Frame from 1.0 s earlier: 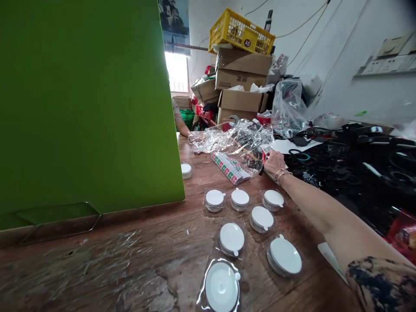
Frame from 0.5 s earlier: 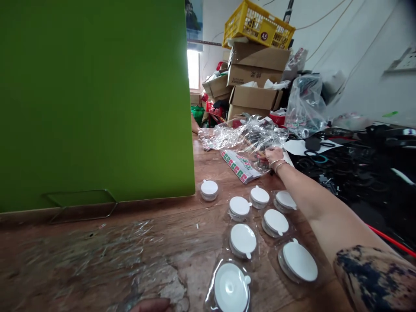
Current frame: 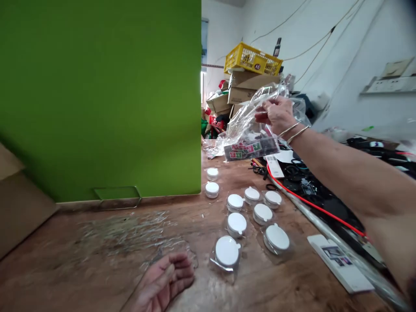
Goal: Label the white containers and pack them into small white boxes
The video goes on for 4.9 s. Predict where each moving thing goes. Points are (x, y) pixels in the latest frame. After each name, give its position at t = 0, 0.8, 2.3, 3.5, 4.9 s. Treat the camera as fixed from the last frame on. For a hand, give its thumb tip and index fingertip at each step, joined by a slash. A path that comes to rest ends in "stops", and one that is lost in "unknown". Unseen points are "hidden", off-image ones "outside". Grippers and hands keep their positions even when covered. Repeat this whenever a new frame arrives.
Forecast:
clear plastic bag: (255, 121) outside outside outside outside
stack of red and green label strips: (250, 149) outside outside outside outside
left hand: (176, 266)/(188, 256) outside outside outside outside
right hand: (263, 103)/(262, 103) outside outside outside outside

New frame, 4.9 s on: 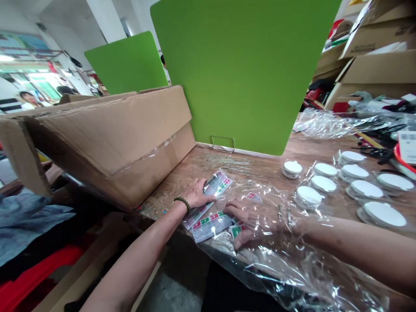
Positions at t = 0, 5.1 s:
stack of red and green label strips: (211, 211) (262, 167)
left hand: (216, 198)/(209, 184) (252, 167)/(257, 158)
right hand: (236, 245)/(223, 212) (317, 170)/(310, 165)

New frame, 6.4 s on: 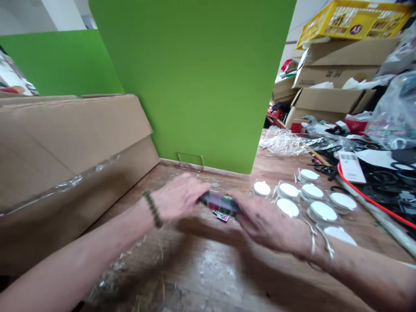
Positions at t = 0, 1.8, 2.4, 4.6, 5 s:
stack of red and green label strips: (218, 203) outside (207, 271) (333, 273) (235, 197)
left hand: (200, 197)/(207, 200) outside (227, 198)/(225, 206) (215, 237)/(202, 244) (230, 200)/(226, 189)
right hand: (240, 213)/(226, 201) outside (201, 267)/(204, 242) (312, 268)/(305, 270) (242, 186)/(240, 180)

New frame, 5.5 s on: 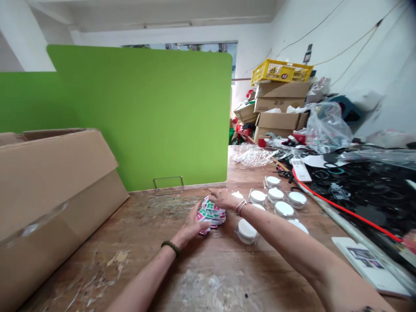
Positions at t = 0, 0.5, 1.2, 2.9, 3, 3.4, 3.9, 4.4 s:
stack of red and green label strips: (211, 214) (212, 208) (211, 214) (207, 230) (207, 237) (252, 262) (305, 241) (309, 242)
round white container: (247, 231) (247, 231) (243, 252) (171, 219) stops
round white container: (299, 227) (293, 226) (289, 254) (147, 245) stops
flat white printed box: (369, 263) (369, 263) (369, 263) (369, 263) (369, 263) (369, 263) (369, 263) (337, 222)
left hand: (209, 223)/(203, 203) (210, 218)/(200, 200) (251, 261)/(242, 241) unknown
right hand: (208, 197)/(205, 192) (287, 230)/(288, 209) (285, 261)/(281, 238) (195, 211)/(197, 213) (198, 218)/(199, 221) (245, 232)/(247, 238) (313, 223)/(306, 213) (363, 247)/(345, 224)

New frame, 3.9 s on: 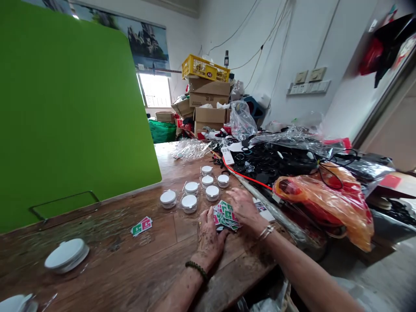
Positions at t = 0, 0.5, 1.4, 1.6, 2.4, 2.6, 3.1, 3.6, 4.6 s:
stack of red and green label strips: (225, 217) (227, 216) (236, 207) (226, 218) (234, 213) (243, 212) stops
round white container: (192, 187) (192, 187) (192, 187) (192, 187) (192, 187) (192, 187) (187, 192) (131, 228) (101, 237)
round white container: (207, 180) (207, 180) (207, 180) (207, 180) (207, 180) (207, 180) (202, 185) (155, 216) (122, 213)
round white container: (223, 180) (223, 180) (223, 180) (223, 180) (223, 180) (222, 181) hidden hidden (157, 203)
round white container: (213, 192) (213, 192) (213, 192) (213, 192) (213, 192) (213, 192) (213, 192) (213, 192) (167, 217)
round white container: (189, 203) (189, 203) (189, 203) (189, 203) (189, 203) (190, 202) (189, 206) (150, 244) (137, 244)
round white container: (168, 198) (168, 198) (168, 198) (168, 198) (168, 198) (167, 199) (165, 202) (101, 269) (92, 277)
round white container: (207, 170) (207, 170) (207, 170) (207, 170) (207, 170) (207, 170) (198, 177) (144, 203) (118, 198)
flat white printed box: (263, 209) (245, 193) (281, 164) stops
left hand: (224, 227)/(214, 206) (225, 230)/(214, 208) (236, 223)/(229, 198) (177, 217)/(173, 199) (231, 221)/(228, 211) (201, 207)/(194, 190) (194, 212)/(188, 196) (161, 247)/(142, 233) (76, 252)/(70, 241)
right hand: (230, 200)/(227, 194) (254, 206)/(245, 193) (234, 198)/(232, 189) (211, 198)/(207, 191) (221, 198)/(218, 194) (218, 183)/(217, 177) (201, 183)/(200, 178) (155, 213)/(150, 206) (164, 240)/(154, 203)

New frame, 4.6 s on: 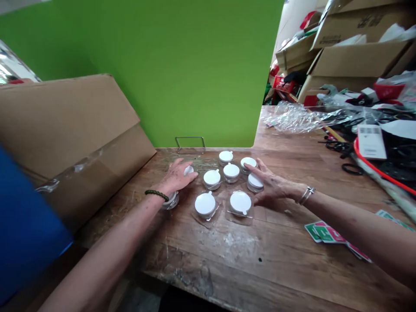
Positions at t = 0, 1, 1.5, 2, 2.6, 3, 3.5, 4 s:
stack of red and green label strips: (358, 238) (358, 238) (358, 238) (378, 231) (371, 221) (373, 220) (404, 226) (404, 226)
round white container: (170, 200) (180, 184) (184, 183) (189, 181) stops
round white container: (248, 164) (238, 152) stops
round white container: (255, 181) (246, 169) stops
left hand: (195, 174)/(191, 164) (184, 177)/(175, 175) unknown
right hand: (252, 202)/(246, 163) (333, 295)/(310, 283) (322, 234)/(312, 222) (390, 261)/(387, 239) (380, 228)/(396, 210) (381, 223)/(398, 207) (358, 239)/(343, 221) (367, 217)/(352, 210)

